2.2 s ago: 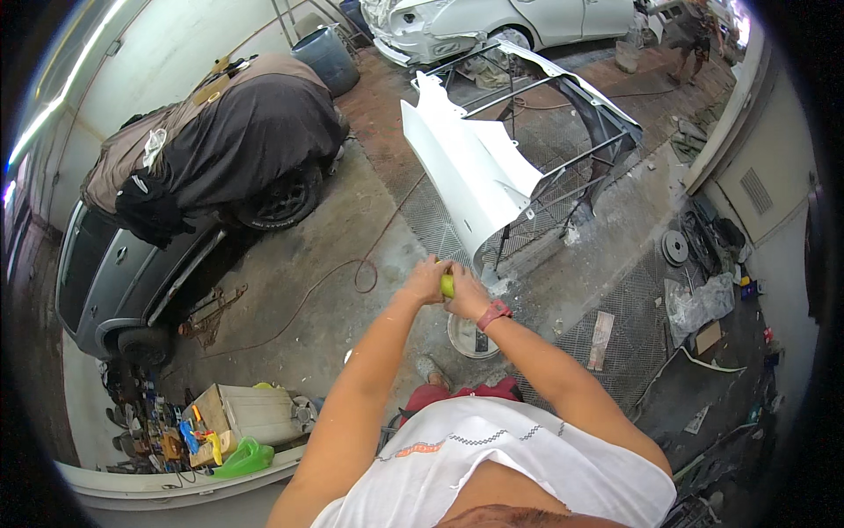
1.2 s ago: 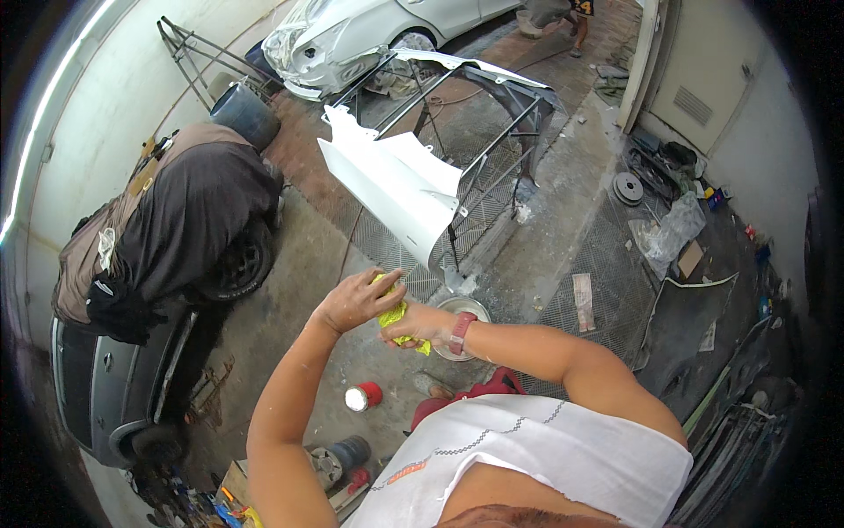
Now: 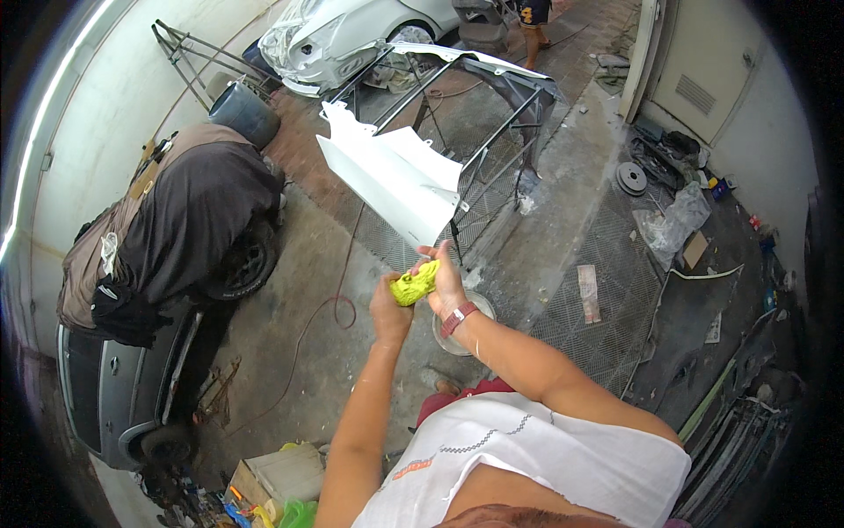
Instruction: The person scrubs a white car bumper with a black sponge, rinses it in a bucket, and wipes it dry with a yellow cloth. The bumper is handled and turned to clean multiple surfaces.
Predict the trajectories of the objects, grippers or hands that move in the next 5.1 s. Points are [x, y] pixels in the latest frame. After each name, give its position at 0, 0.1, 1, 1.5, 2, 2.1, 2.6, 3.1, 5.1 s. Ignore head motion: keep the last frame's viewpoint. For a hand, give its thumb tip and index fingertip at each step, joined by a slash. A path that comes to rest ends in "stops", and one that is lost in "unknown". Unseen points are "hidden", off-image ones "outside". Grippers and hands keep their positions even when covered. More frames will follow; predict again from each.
yellow microfiber cloth: [414, 284] [405, 288] [395, 317] [405, 300] [406, 298] [406, 298] [540, 312] [589, 385] [550, 295]
left hand: [409, 297]/[399, 276] [403, 292]/[393, 273] [379, 305]/[404, 283] [389, 299]/[392, 295] [390, 305]/[394, 297] [392, 306]/[394, 295] [381, 377]/[372, 365] [388, 443]/[369, 438] unknown
right hand: [439, 242]/[421, 246] [418, 249]/[405, 247] [390, 334]/[383, 319] [400, 304]/[400, 292] [410, 299]/[403, 287] [411, 299]/[404, 287] [538, 325]/[547, 317] [584, 386]/[594, 387] [574, 290]/[573, 287]

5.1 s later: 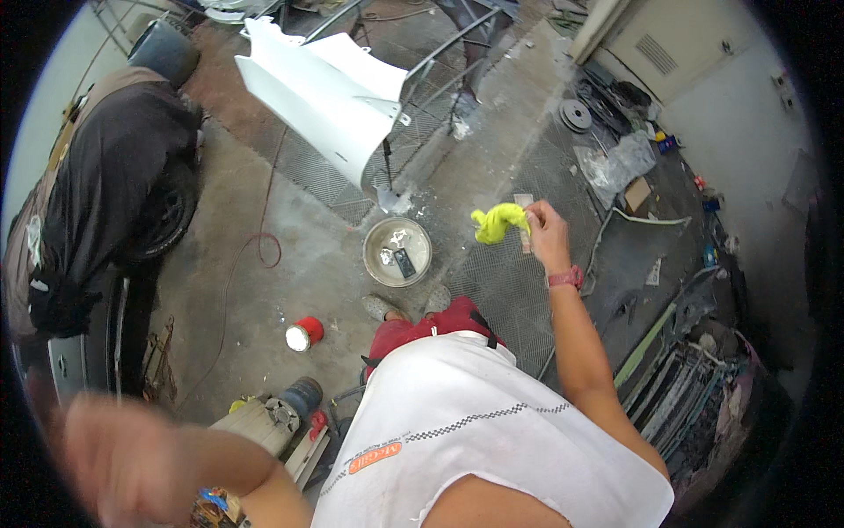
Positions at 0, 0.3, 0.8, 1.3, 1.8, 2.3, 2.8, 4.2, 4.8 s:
yellow microfiber cloth: [500, 222] [418, 282] [354, 264] [272, 299] [225, 285] [239, 287] [244, 201] [267, 38] [279, 47]
right hand: [527, 218]/[526, 214] [418, 259]/[413, 248] [375, 238]/[372, 222] [286, 280]/[288, 267] [249, 269]/[252, 253] [282, 274]/[286, 244] [277, 178]/[280, 169] [293, 137]/[313, 132] [293, 133]/[312, 127]

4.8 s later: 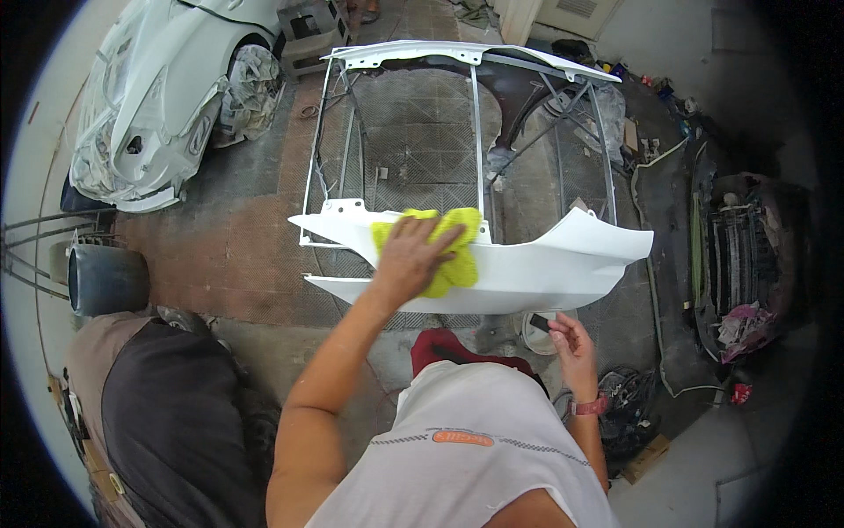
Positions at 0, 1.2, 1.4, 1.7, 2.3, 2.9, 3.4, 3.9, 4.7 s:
yellow microfiber cloth: [433, 247] [429, 233] [505, 269] [533, 243] [641, 246] [588, 236] [650, 233] [502, 245] [600, 336]
left hand: [452, 254]/[460, 223] [434, 259]/[438, 223] [511, 250]/[509, 227] [551, 198]/[539, 187] [563, 322]/[560, 288] [399, 382]/[391, 383] [401, 395]/[396, 394] [391, 389]/[383, 390] [503, 343]/[495, 323]
right hand: [555, 334]/[557, 315] [552, 345]/[555, 327] [559, 341]/[561, 322] [571, 328]/[571, 307] [625, 267]/[646, 241] [587, 224]/[596, 199] [641, 249]/[670, 218] [494, 252]/[501, 212] [625, 325]/[620, 308]

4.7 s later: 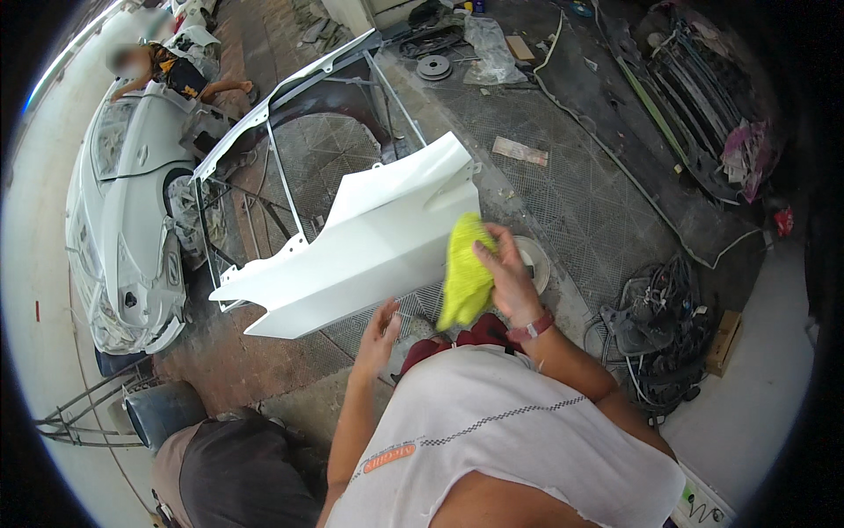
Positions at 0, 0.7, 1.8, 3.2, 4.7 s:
yellow microfiber cloth: [466, 271] [445, 243] [451, 143] [459, 205] [463, 274]
left hand: [393, 319]/[390, 305] [396, 312]/[384, 292] [312, 396]/[316, 399] [303, 348]/[304, 344] [281, 392]/[275, 391]
right hand: [484, 244]/[483, 228] [455, 232]/[435, 222] [415, 134]/[441, 130] [435, 206]/[470, 184] [461, 271]/[471, 272]

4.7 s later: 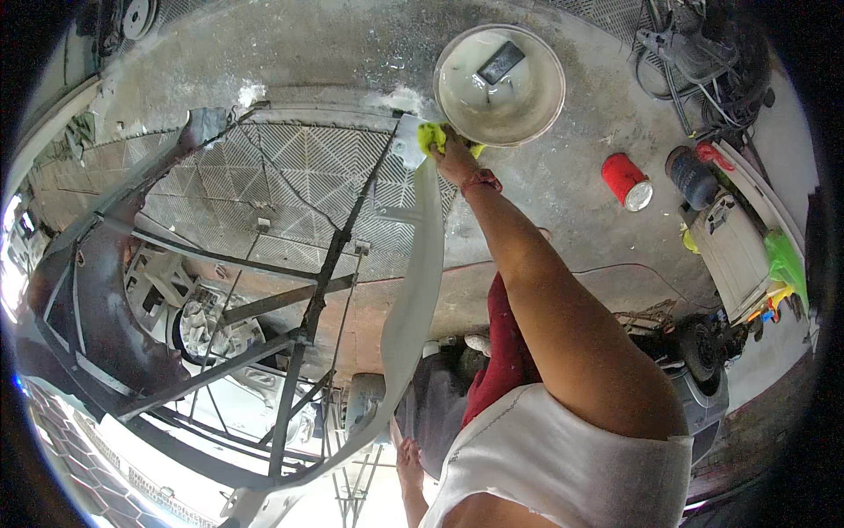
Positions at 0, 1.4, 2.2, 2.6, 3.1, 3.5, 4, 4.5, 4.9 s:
yellow microfiber cloth: [435, 139] [355, 372] [358, 445] [399, 444] [422, 478] [303, 437] [306, 443] [301, 454] [349, 390]
left hand: [414, 444]/[409, 437] [419, 393]/[413, 383] [382, 429]/[376, 411] [400, 463]/[404, 449] [395, 452]/[378, 435] [428, 385]/[422, 374] [452, 372]/[458, 365] [458, 362]/[467, 359] [444, 369]/[450, 362]
right hand: [430, 141]/[440, 123] [341, 435]/[283, 312] [352, 454]/[356, 432] [382, 442]/[380, 421] [423, 508]/[393, 479] [305, 422]/[276, 432] [327, 440]/[303, 445] [325, 451]/[313, 452] [354, 388]/[307, 390]

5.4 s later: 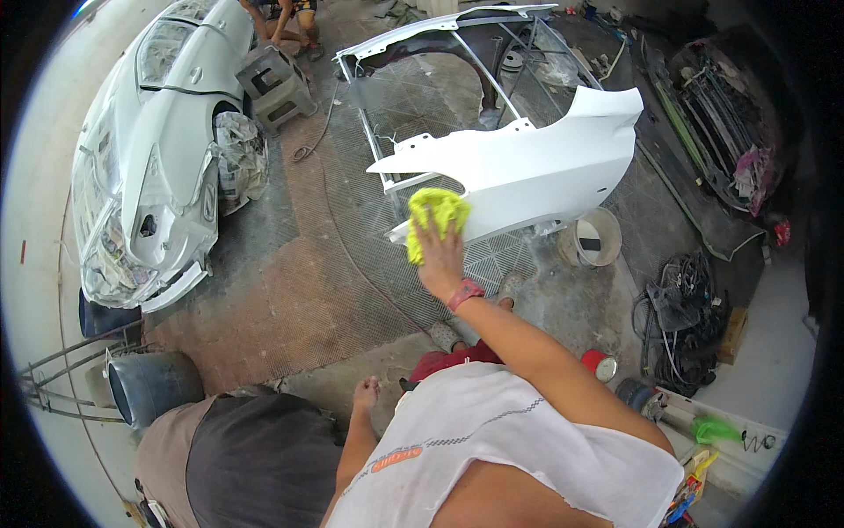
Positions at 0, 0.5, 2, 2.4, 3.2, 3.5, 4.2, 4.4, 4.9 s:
yellow microfiber cloth: [435, 219] [385, 322] [427, 256] [410, 247] [501, 248] [558, 264] [518, 182] [434, 218] [495, 189]
left hand: [373, 374]/[378, 380] [369, 333]/[389, 325] [415, 250]/[404, 255] [406, 247]/[384, 246] [481, 243]/[493, 232] [540, 252]/[551, 254] [385, 233]/[381, 230] [387, 231]/[386, 235] [380, 235]/[374, 234]
right hand: [425, 254]/[416, 216] [378, 320]/[376, 291] [620, 289]/[625, 281] [632, 314]/[637, 307] [620, 303]/[624, 291] [581, 274]/[575, 256] [479, 196]/[511, 166] [402, 246]/[411, 211] [472, 199]/[498, 176]

